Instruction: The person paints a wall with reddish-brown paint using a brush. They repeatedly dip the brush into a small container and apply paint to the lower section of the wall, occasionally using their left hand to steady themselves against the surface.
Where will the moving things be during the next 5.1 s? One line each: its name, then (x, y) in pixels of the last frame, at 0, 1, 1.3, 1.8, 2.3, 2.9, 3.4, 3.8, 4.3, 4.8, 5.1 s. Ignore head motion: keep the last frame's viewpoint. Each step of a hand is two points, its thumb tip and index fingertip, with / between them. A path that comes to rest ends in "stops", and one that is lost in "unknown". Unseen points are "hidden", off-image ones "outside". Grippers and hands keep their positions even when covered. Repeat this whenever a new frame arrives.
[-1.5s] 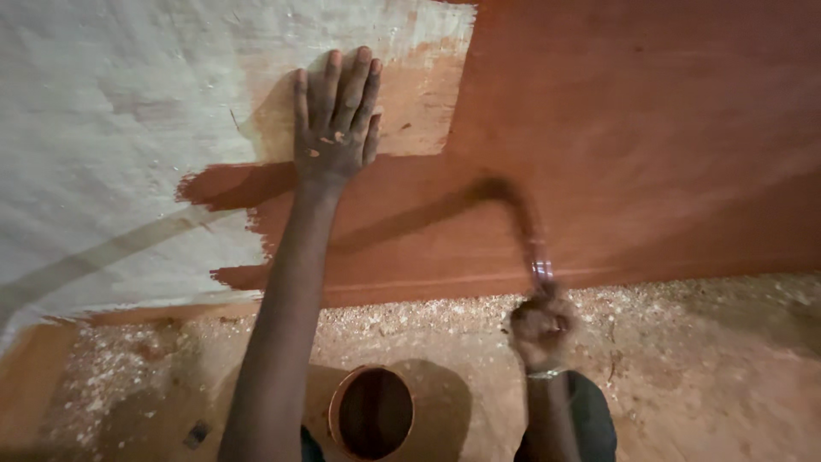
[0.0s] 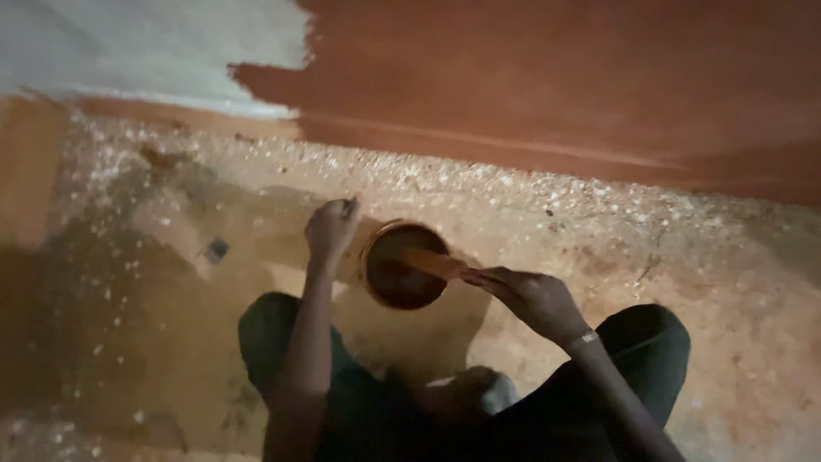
wide paintbrush with red handle: (452, 268) (439, 277) (446, 292) (457, 292) (471, 264) (489, 236) (571, 175) (743, 53) outside outside outside
left hand: (358, 202)/(352, 214) (366, 205)/(364, 204) (360, 191)/(358, 202) (360, 181)/(366, 212) (368, 185)/(372, 204) (371, 179)/(376, 177) outside outside outside outside outside
right hand: (491, 289)/(481, 270) (464, 291)/(465, 276) (500, 309)/(493, 317) (499, 323)/(488, 333) (491, 317)/(485, 307) (514, 290)/(507, 288) (566, 231)/(572, 226) (686, 187)/(737, 169) outside outside outside

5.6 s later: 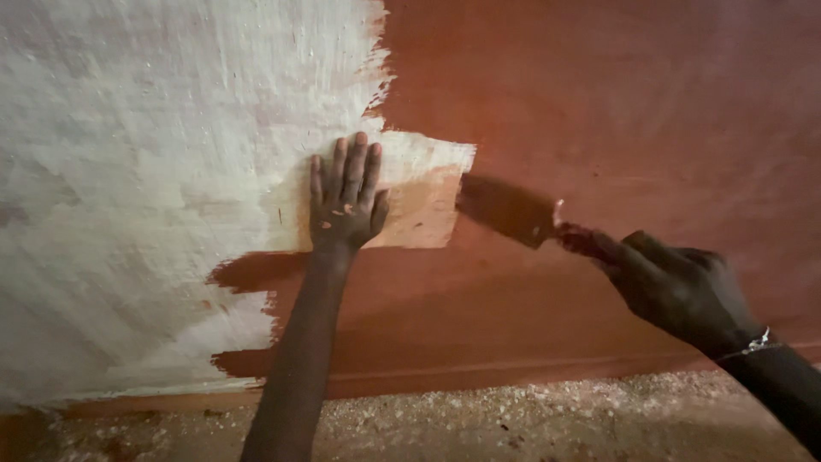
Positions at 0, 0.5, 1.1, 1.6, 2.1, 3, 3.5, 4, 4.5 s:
wide paintbrush with red handle: (539, 222) (528, 236) (540, 202) (544, 190) (530, 207) (526, 220) (518, 240) (505, 267) (506, 279)
right hand: (611, 267)/(587, 234) (606, 271)/(583, 241) (605, 254)/(586, 224) (602, 245)/(592, 213) (597, 250)/(581, 222) (589, 258)/(568, 234) (587, 268)/(560, 245) (573, 288)/(543, 269) (571, 298)/(539, 278)

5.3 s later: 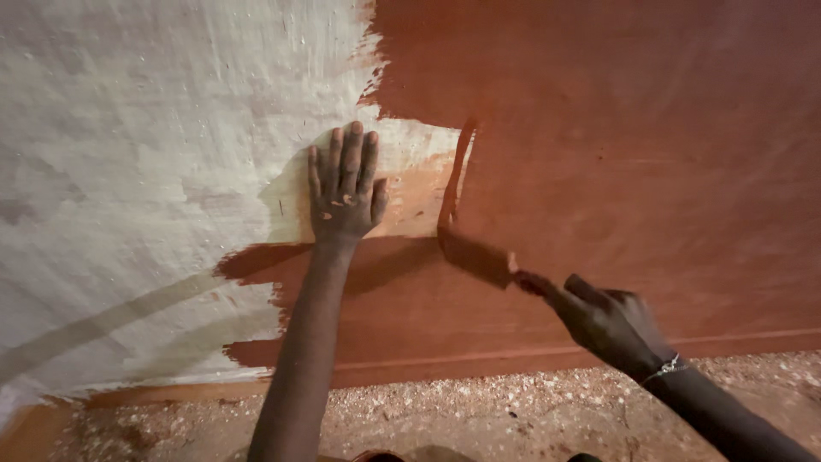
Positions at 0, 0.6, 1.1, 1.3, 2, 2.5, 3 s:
wide paintbrush with red handle: (502, 269) (505, 279) (515, 266) (515, 257) (536, 213) (522, 265) (538, 208)
right hand: (561, 298)/(532, 277) (563, 289)/(532, 273) (577, 288)/(545, 272) (580, 279)/(552, 265) (602, 244)/(580, 228) (579, 272)/(548, 255) (592, 255)/(580, 233)

